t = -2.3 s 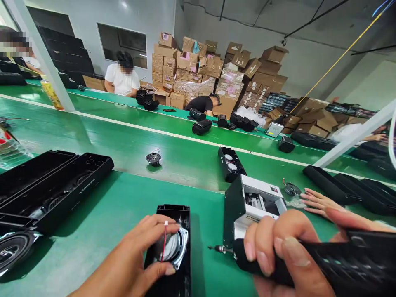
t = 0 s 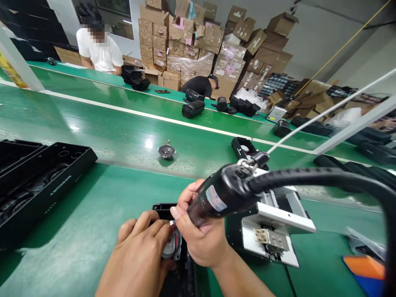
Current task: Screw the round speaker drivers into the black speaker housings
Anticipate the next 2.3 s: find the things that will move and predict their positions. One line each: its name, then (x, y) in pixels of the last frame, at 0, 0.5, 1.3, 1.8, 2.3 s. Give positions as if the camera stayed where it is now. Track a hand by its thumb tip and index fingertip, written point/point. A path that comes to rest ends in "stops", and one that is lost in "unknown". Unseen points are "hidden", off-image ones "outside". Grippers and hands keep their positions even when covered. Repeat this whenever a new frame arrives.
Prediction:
black electric screwdriver: (213, 198) outside hidden outside outside
black speaker housing: (176, 256) (162, 242) (195, 256) (198, 263) (204, 282)
round speaker driver: (171, 243) (164, 237) (193, 243) (194, 248) (199, 251)
left hand: (157, 259)/(174, 239) (158, 237)/(163, 220) (191, 248)/(194, 229) (191, 250)/(195, 230) (191, 262)/(201, 240)
right hand: (173, 212)/(189, 194) (278, 233)/(339, 206) (389, 270)/outside (320, 245)/(345, 234) outside

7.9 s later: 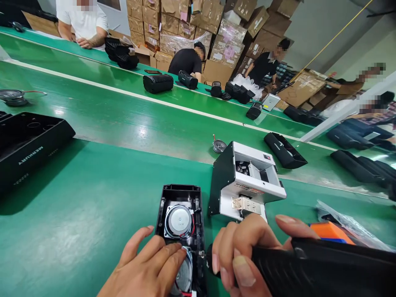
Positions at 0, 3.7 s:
black speaker housing: (179, 243) (202, 251)
round speaker driver: (181, 272) (198, 278)
left hand: (187, 288)/(186, 255) (222, 225)/(229, 240)

